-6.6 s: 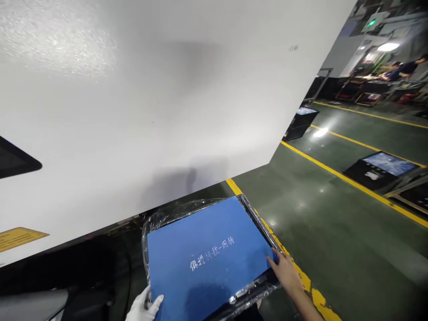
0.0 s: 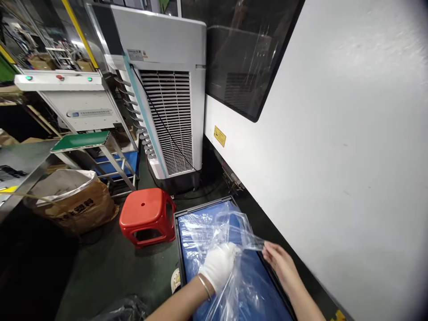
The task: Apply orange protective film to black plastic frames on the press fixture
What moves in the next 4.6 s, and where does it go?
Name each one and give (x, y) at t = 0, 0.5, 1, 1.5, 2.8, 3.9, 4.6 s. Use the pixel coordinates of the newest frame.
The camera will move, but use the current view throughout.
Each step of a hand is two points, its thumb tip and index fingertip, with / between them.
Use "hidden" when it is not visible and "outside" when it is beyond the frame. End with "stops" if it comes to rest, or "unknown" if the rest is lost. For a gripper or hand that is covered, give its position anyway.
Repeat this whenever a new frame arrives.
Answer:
right hand: (261, 244)/(261, 247) (235, 271)/(233, 275) (224, 253)/(222, 254) (230, 240)/(227, 243) (235, 238)/(235, 231) (251, 240)/(247, 238) (237, 242)/(236, 246)

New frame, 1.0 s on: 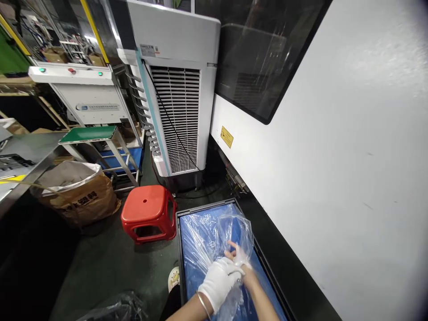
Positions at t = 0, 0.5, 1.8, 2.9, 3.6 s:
left hand: (238, 275)/(243, 273) (234, 272)/(233, 275) (246, 258)/(249, 260) (223, 265)/(227, 274) (225, 249)/(231, 252)
right hand: (226, 256)/(224, 257) (233, 243)/(230, 246) (239, 242)/(239, 234) (255, 245)/(251, 242) (240, 246)/(239, 250)

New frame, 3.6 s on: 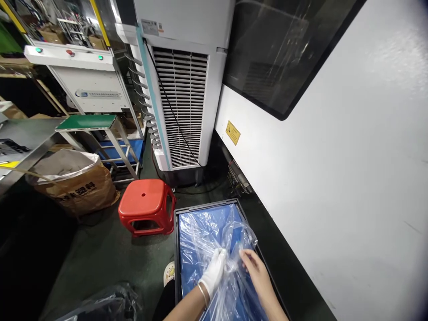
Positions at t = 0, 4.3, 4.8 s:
left hand: (224, 252)/(230, 255) outside unknown
right hand: (241, 251)/(239, 255) outside unknown

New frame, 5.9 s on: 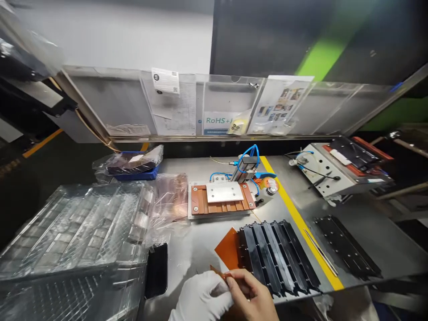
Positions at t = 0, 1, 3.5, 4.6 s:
orange protective film: (222, 276) outside (234, 222) (226, 194)
left hand: (232, 291)/(228, 300) outside (211, 211)/(209, 219) (209, 190)/(204, 194)
right hand: (228, 280)/(224, 280) outside (257, 218)/(254, 224) (239, 187)/(243, 192)

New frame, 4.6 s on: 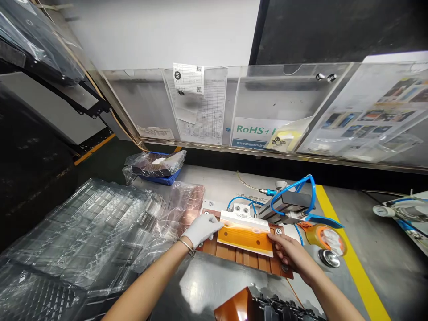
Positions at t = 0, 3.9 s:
left hand: (221, 225)/(214, 229) (252, 266)/(250, 234)
right hand: (268, 233)/(274, 241) (303, 286)/(296, 261)

